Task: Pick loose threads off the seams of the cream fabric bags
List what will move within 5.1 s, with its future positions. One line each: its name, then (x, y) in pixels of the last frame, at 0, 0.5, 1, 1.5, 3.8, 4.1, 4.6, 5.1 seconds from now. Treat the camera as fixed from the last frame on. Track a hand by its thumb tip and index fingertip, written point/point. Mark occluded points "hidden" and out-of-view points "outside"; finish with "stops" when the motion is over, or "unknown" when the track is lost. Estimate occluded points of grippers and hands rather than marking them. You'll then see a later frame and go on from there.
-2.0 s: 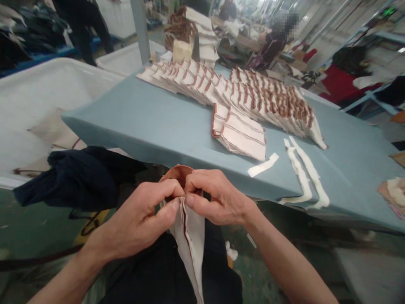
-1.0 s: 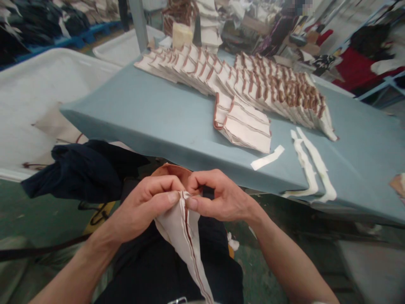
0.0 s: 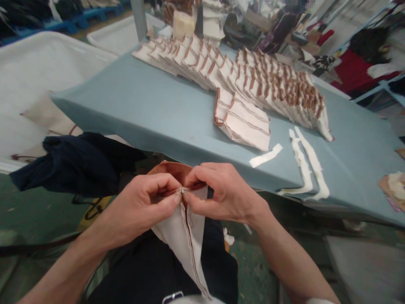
cream fabric bag with brown lining: (184, 226) (180, 227) (182, 226) (185, 235) (191, 231) (191, 230) (197, 235) (195, 243)
left hand: (183, 197)/(178, 208) (179, 197)/(178, 209) (179, 195)/(181, 207) (186, 206)/(175, 218) (171, 208)/(175, 208) (171, 209)/(180, 208) (180, 210)/(198, 209) (176, 207)/(186, 204)
right hand: (186, 193)/(189, 195) (186, 193)/(189, 199) (189, 192)/(191, 197) (185, 200)/(190, 207) (177, 201)/(193, 214) (178, 203)/(194, 216) (193, 194)/(192, 220) (187, 228)/(210, 225)

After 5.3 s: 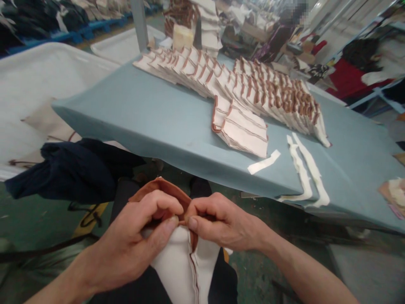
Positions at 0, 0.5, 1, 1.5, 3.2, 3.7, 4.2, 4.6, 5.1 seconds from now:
cream fabric bag with brown lining: (185, 258) (180, 255) (180, 260) (175, 252) (191, 216) (200, 194) (216, 199) (226, 203) (228, 197)
left hand: (168, 214)/(175, 222) (175, 211)/(162, 236) (175, 219)/(155, 239) (164, 209)/(148, 224) unknown
right hand: (183, 227)/(195, 237) (188, 215)/(190, 227) (167, 235)/(188, 235) (170, 217)/(186, 220) (170, 191)/(169, 189) (197, 186)/(200, 179) (255, 166)/(258, 164) (258, 164)/(256, 168) (261, 167)/(260, 170)

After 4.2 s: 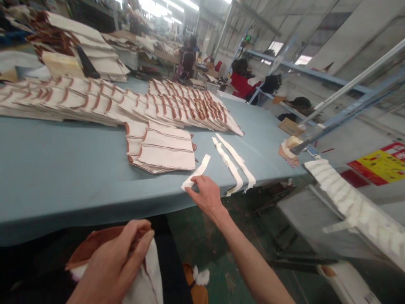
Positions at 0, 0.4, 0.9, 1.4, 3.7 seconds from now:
cream fabric bag with brown lining: (138, 268) (159, 258) (166, 242) (168, 243) (175, 240)
right hand: (189, 186)/(192, 183) (192, 182)/(193, 186) (194, 185)/(195, 188) (203, 176)/(202, 180) unknown

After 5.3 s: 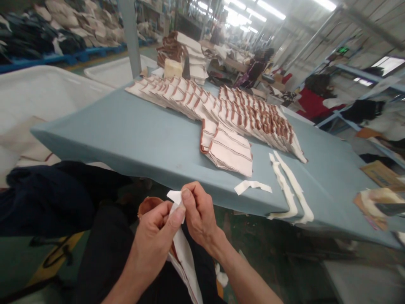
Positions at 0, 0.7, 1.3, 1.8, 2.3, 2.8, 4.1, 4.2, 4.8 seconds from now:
cream fabric bag with brown lining: (179, 253) (143, 190) (144, 190) (146, 205) (168, 249) (157, 252) (165, 269) (166, 270) (148, 270)
curled white backing strip: hidden (177, 146) (171, 145) (169, 149) stops
white adhesive strip: (176, 199) (223, 141) (271, 147) (219, 175) (176, 194) (173, 231) (167, 228) (170, 224) (163, 248)
left hand: (186, 206)/(180, 227) (156, 150)/(152, 157) (158, 148)/(151, 153) (147, 161)/(143, 167) (186, 211)/(189, 199) (168, 212)/(177, 226) unknown
right hand: (183, 191)/(181, 200) (247, 129)/(242, 130) (279, 133)/(278, 136) (228, 140)/(232, 157) (200, 161)/(201, 182) (223, 209)/(215, 234) (164, 222)/(168, 227) (166, 216)/(172, 222) (146, 238)/(159, 238)

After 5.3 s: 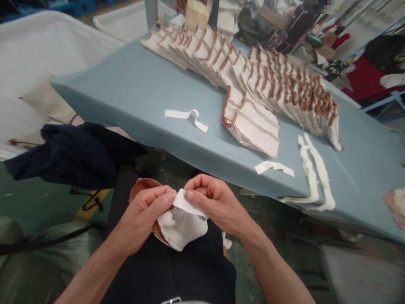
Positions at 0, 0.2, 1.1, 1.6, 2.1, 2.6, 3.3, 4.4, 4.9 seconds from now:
cream fabric bag with brown lining: (176, 226) (179, 224) (180, 224) (178, 223) (182, 224) (175, 219) (156, 207) (162, 204) (160, 210)
white adhesive strip: (188, 204) (193, 203) (200, 204) (201, 207) (180, 201) (182, 190) (180, 196) (188, 210) (174, 198)
left hand: (180, 194)/(171, 214) (179, 189)/(177, 200) (187, 201)/(183, 201) (186, 204)/(172, 206) (188, 207)/(179, 212) (172, 187)/(168, 196) (139, 177)/(150, 194) (162, 193)/(172, 203) (167, 193)/(166, 213)
right hand: (179, 192)/(184, 194) (188, 187)/(192, 194) (184, 194)/(185, 202) (209, 204)/(201, 214) (190, 203)/(185, 180) (179, 193)/(184, 201) (172, 214)/(173, 223) (185, 223)/(185, 233) (174, 194)/(181, 202)

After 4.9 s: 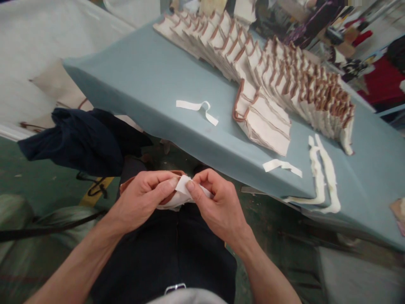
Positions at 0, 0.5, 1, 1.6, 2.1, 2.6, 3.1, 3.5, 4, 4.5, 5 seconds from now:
cream fabric bag with brown lining: (172, 197) (171, 200) (172, 202) (175, 203) (177, 205) (178, 206) (181, 207) (183, 208) (181, 204) (176, 208) (173, 215)
white adhesive strip: (185, 187) (184, 188) (185, 189) (185, 192) (182, 195) (181, 195) (182, 197) (183, 192) (182, 191) (176, 192) (176, 195)
left hand: (179, 181)/(177, 200) (178, 185)/(175, 204) (180, 186)/(182, 201) (178, 186)/(163, 206) (178, 190)/(174, 207) (176, 189)/(178, 202) (179, 199)/(181, 205) (177, 197)/(180, 201) (180, 193)/(180, 199) (176, 189)/(174, 197) (176, 190)/(173, 196)
right hand: (186, 183)/(192, 191) (183, 184)/(192, 195) (179, 187)/(190, 196) (178, 191)/(191, 199) (174, 195)/(189, 201) (170, 196)/(190, 199) (170, 199)/(191, 201) (171, 197)/(189, 200) (174, 195)/(186, 200) (169, 197)/(177, 202) (166, 204)/(175, 211)

